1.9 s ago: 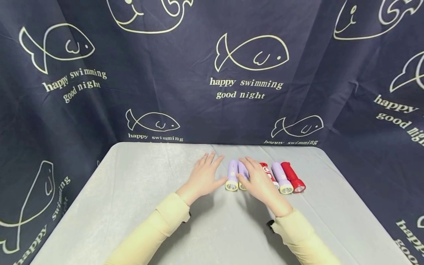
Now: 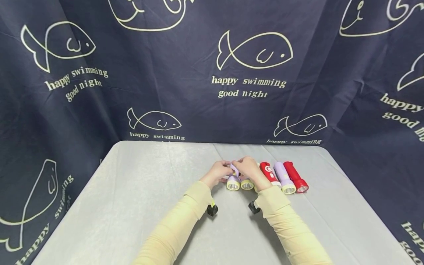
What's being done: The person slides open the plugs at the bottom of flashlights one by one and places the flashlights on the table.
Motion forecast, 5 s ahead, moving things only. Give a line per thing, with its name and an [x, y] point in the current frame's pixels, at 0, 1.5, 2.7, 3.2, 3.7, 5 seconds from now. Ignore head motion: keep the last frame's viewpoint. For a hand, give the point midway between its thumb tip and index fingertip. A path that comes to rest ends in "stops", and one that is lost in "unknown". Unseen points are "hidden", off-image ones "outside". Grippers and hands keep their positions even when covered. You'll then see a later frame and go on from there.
purple flashlight with yellow rim: [234, 175] [230, 167] [227, 169] stops
left hand: [237, 168] [233, 160] [228, 162] [226, 164] [228, 167] [231, 160]

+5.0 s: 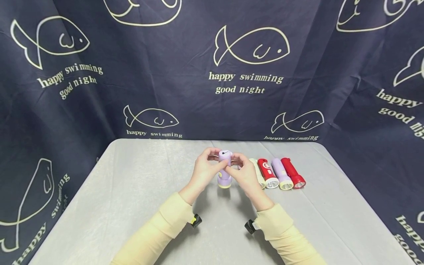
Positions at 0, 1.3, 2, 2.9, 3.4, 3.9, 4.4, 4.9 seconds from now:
left hand: [229, 157] [226, 160] [224, 162] [222, 160] [222, 161] stops
right hand: [230, 162] [227, 165] [225, 167] [225, 168] stops

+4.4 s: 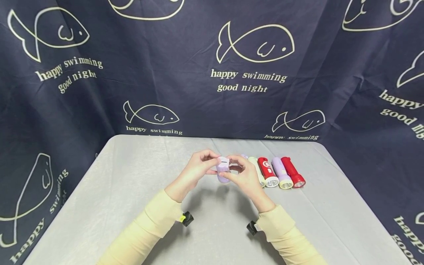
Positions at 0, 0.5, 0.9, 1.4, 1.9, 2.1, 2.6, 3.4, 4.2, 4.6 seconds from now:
purple flashlight with yellow rim: [223, 169] [223, 172] [221, 173] [220, 174] [219, 175] [219, 173] [219, 170] [219, 167] [217, 167] [215, 166]
left hand: [224, 161] [224, 163] [222, 164] [221, 166] [222, 165] [223, 162] [219, 157] [219, 161] [219, 163] [216, 162]
right hand: [227, 167] [226, 169] [224, 170] [222, 171] [222, 171] [222, 169] [223, 163] [225, 158] [224, 157] [221, 157]

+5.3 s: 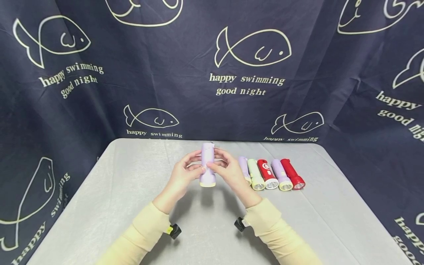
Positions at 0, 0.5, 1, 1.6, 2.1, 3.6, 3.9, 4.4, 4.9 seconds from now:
purple flashlight with yellow rim: [208, 165] [199, 161] [196, 163] [192, 163] [185, 166] [168, 165] [167, 166] [165, 170] [164, 170]
left hand: [207, 160] [198, 156] [194, 159] [188, 154] [182, 153] [168, 153] [167, 154] [166, 158] [167, 159]
right hand: [214, 158] [206, 160] [202, 163] [197, 165] [189, 168] [172, 168] [170, 170] [168, 174] [168, 176]

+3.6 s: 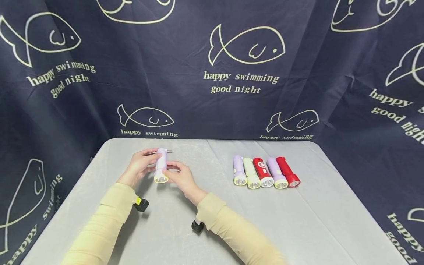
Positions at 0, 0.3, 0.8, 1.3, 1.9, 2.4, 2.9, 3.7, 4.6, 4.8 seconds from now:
left hand: [163, 152] [161, 154] [161, 158] [162, 159] [162, 159] [161, 160] [161, 159] [169, 151] [192, 154] [196, 155]
right hand: [167, 168] [165, 170] [163, 174] [163, 176] [163, 177] [163, 177] [167, 175] [182, 166] [213, 156] [219, 156]

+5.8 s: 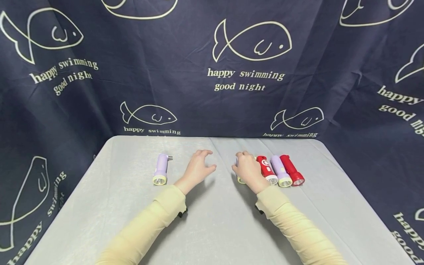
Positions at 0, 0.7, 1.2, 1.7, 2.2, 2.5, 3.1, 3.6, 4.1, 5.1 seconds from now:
purple flashlight with yellow rim: [240, 169] [240, 168] [239, 168] [238, 168] [237, 167] [237, 167] [231, 163] [226, 162] [222, 162] [220, 162]
left hand: [218, 159] [228, 161] [227, 162] [225, 161] [225, 161] [225, 161] [224, 158] [223, 155] [222, 152] [220, 149]
right hand: [239, 162] [242, 164] [241, 165] [241, 166] [241, 165] [241, 165] [235, 158] [230, 158] [226, 159] [224, 158]

